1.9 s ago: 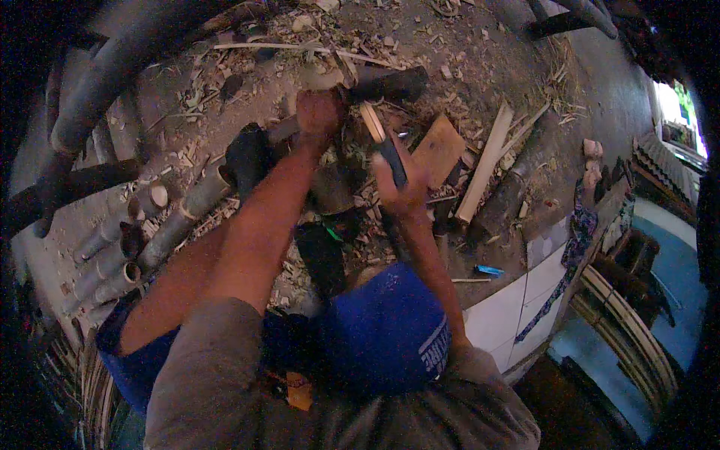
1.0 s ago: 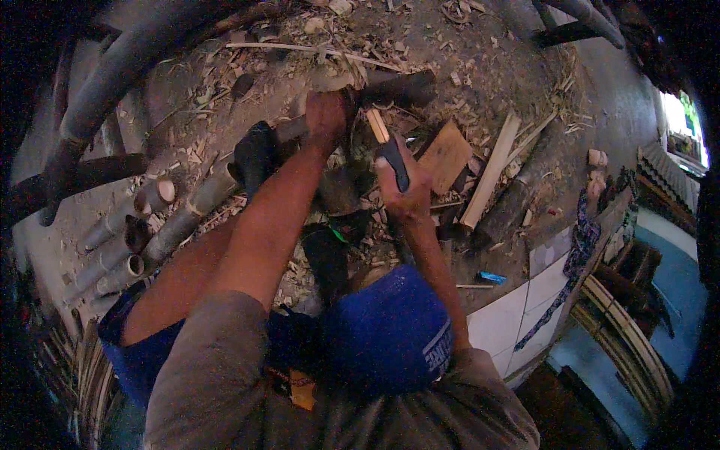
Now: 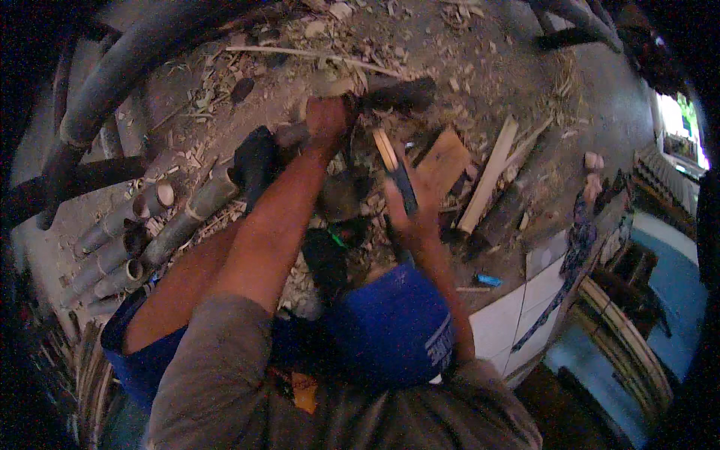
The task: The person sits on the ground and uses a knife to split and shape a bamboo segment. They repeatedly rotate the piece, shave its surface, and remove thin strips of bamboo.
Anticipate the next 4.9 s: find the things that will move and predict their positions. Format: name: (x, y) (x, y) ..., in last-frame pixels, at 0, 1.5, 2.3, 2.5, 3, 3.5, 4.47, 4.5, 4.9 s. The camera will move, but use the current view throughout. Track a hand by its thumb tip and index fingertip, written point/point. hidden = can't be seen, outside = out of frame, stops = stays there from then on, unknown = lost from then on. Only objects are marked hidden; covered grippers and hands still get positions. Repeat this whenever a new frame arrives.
handsaw with orange and black handle: (374, 124) (403, 163) (411, 192) stops
split bamboo half segment: (487, 175) (487, 175) (487, 175) (487, 175) (487, 175) (490, 171) (426, 152) (410, 136) (143, 146)
thin bamboo strip: hidden hidden hidden hidden (236, 124) (207, 77) hidden hidden hidden
left hand: (353, 105)/(347, 105) (354, 106)/(345, 111) (394, 171)/(402, 134) (363, 174)/(369, 137) (223, 82)/(212, 70) (106, 50)/(114, 39) (286, 137)/(284, 94) (306, 142)/(298, 92) (139, 143)/(154, 130)
right hand: (392, 184)/(403, 157) (431, 256)/(449, 222) (411, 182)/(456, 161) (365, 164)/(389, 132) (420, 251)/(425, 246) (466, 205)/(484, 201) (410, 232)/(402, 207) (381, 235)/(377, 206) (417, 156)/(426, 149)

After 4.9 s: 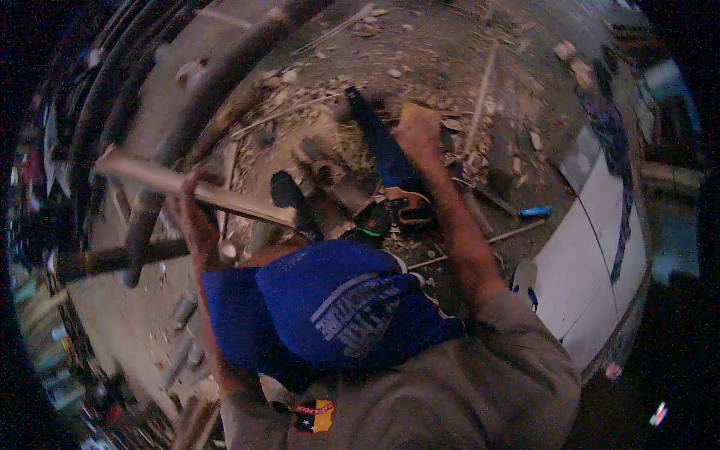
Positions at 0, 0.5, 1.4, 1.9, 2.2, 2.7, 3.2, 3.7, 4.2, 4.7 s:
split bamboo half segment: (197, 189) (183, 343) (281, 251) (240, 316) (219, 293) (214, 302) (238, 309) (220, 341) (220, 321) (215, 316)
rectangular wooden block: (420, 121) (433, 121) (391, 154) (290, 246) (291, 209) (277, 261) stops
long dark machete knife: hidden hidden hidden hidden hidden hidden hidden (450, 234) (468, 243) (487, 236)
left hand: (193, 181)/(201, 178) (192, 326)/(178, 331) (303, 247)/(286, 226) (250, 304)/(233, 298) (240, 311)/(223, 311) (217, 300)/(207, 294) (221, 307)/(228, 291) (239, 293)/(250, 277) (207, 324)/(211, 304) (209, 322)/(208, 306)
right hand: (395, 136)/(404, 130) (422, 115)/(436, 116) (396, 191)/(377, 159) (325, 250)/(281, 230) (300, 226)/(288, 196) (312, 208)/(298, 177) (450, 261)/(462, 237) (450, 244)/(463, 225) (464, 251)/(472, 234) (483, 288)/(488, 278)

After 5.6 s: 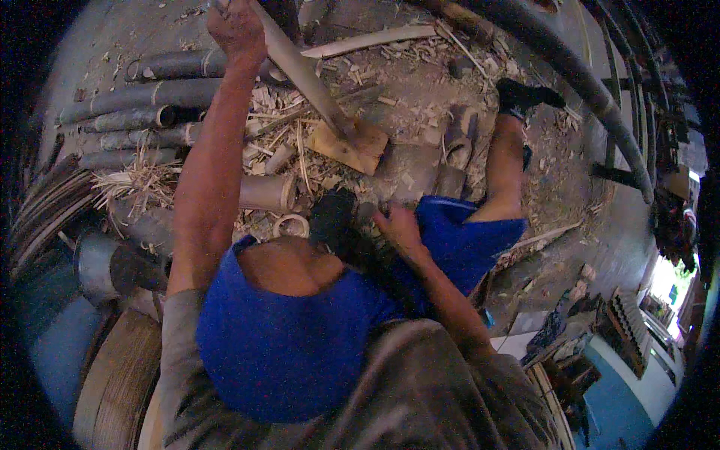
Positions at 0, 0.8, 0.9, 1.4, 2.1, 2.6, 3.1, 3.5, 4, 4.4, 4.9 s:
split bamboo half segment: (295, 65) (292, 60) (289, 60) (295, 58) (230, 158) (200, 99) (270, 74) (290, 61) (295, 63) (302, 64) (327, 74)
long dark machete knife: (366, 180) (382, 186) (366, 179) (382, 152) (358, 188) (370, 171) (369, 175) (371, 174) (365, 180) (381, 170) (384, 187)
left hand: (241, 5)/(234, 2) (266, 11)/outside (262, 16)/(263, 5) (272, 41)/(281, 40) (192, 126)/(232, 121) (163, 96)/(161, 87) (252, 48)/(250, 42) (277, 28)/(273, 24) (293, 36)/(281, 26) (299, 30)/(288, 18) (312, 22)/(299, 12)
right hand: (378, 217)/(388, 210) (386, 223)/(397, 216) (377, 228)/(385, 222) (381, 213)/(389, 212) (376, 231)/(384, 231) (377, 216)/(384, 216) (381, 232)/(390, 220) (383, 221)/(393, 210) (376, 224)/(389, 217) (394, 227)/(401, 217) (411, 224)/(421, 210)

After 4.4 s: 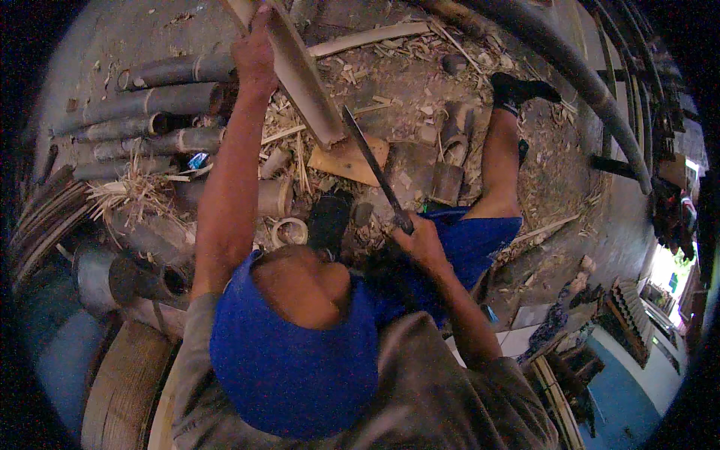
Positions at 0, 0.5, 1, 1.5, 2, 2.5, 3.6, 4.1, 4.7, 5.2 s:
split bamboo half segment: (292, 67) (319, 76) (307, 78) (297, 139) (448, 163) (440, 148) (448, 149) (456, 147) (468, 160) (435, 103)
rectangular wooden block: (349, 159) (349, 159) (349, 159) (349, 159) (360, 161) (343, 153) (368, 148) (359, 130) (374, 128) (451, 192)
long dark machete knife: (377, 171) (380, 188) (374, 182) (409, 140) (550, 224) (529, 156) (535, 144) (553, 153) (570, 157) (486, 138)
left hand: (288, 32)/(276, 21) (301, 23)/(287, 14) (284, 21)/(274, 14) (230, 116)/(245, 109) (349, 126)/(335, 118) (276, 122)/(263, 104) (344, 164)/(345, 130) (333, 123)/(319, 103) (345, 139)/(335, 102) (425, 119)/(425, 85)
right hand: (393, 228)/(399, 217) (410, 224)/(419, 209) (411, 222)/(420, 206) (387, 202)/(393, 201) (482, 228)/(475, 238) (465, 207)/(469, 210) (459, 201)/(477, 196) (479, 193)/(480, 198) (486, 202)/(493, 204) (443, 201)/(461, 187)

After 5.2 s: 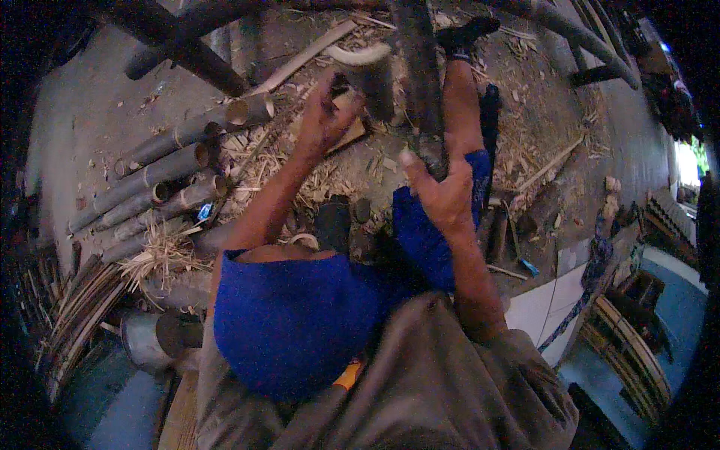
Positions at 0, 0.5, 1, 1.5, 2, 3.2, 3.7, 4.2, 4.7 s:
split bamboo half segment: (367, 79) (319, 66) (254, 82) (268, 111) (272, 109) (283, 105) stops
long dark machete knife: (421, 84) (435, 125) (348, 67) (244, 62) (227, 80) (241, 74) (241, 73) (256, 80) (267, 54)
left hand: (365, 96)/(352, 68) (306, 38)/(290, 25) (239, 58)/(224, 51) (273, 105)/(253, 97) (279, 115)/(266, 96) (288, 111)/(274, 96) (289, 110)/(267, 103) (294, 115)/(270, 106) (312, 125)/(299, 100)
right hand: (406, 157)/(424, 140) (428, 194)/(435, 190) (378, 162)/(386, 150) (314, 142)/(325, 116) (322, 157)/(325, 121) (322, 158)/(329, 119) (319, 156)/(328, 117) (316, 161)/(331, 125) (328, 144)/(342, 119)

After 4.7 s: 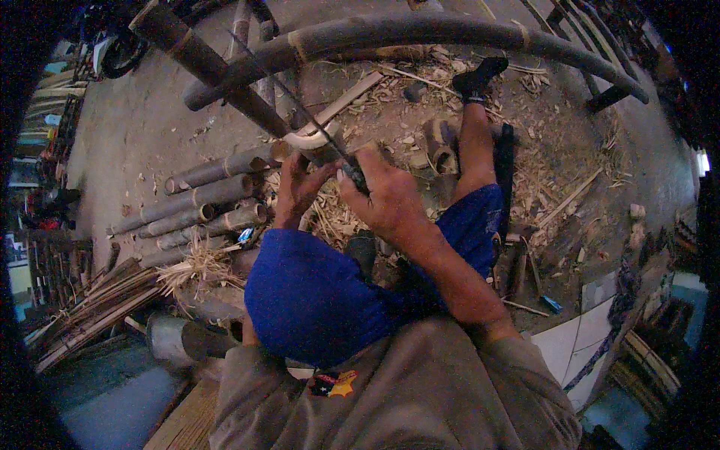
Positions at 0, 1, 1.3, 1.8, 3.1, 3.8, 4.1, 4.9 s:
split bamboo half segment: (316, 146) (315, 152) (311, 147) (314, 147) (345, 112) (365, 121) (362, 134) (367, 138)
rectangular wooden block: (377, 153) (377, 153) (377, 153) (377, 153) (377, 153) (377, 153) (377, 153) (380, 182)
long dark machete knife: (298, 107) (263, 128) (275, 126) (300, 112) (406, 111) (420, 113) (381, 118) (397, 105)
left hand: (338, 165)/(328, 143) (311, 159)/(298, 143) (311, 150)/(295, 130) (315, 139)/(300, 131) (355, 166)/(351, 138) (363, 164)/(361, 145) (363, 161)/(359, 144) (365, 201)/(357, 166)
right hand: (344, 177)/(356, 159) (340, 196)/(339, 165) (338, 192)/(342, 159) (344, 187)/(357, 165) (395, 169)/(404, 139) (418, 173)/(433, 145) (399, 173)/(411, 146) (420, 157)/(434, 125)

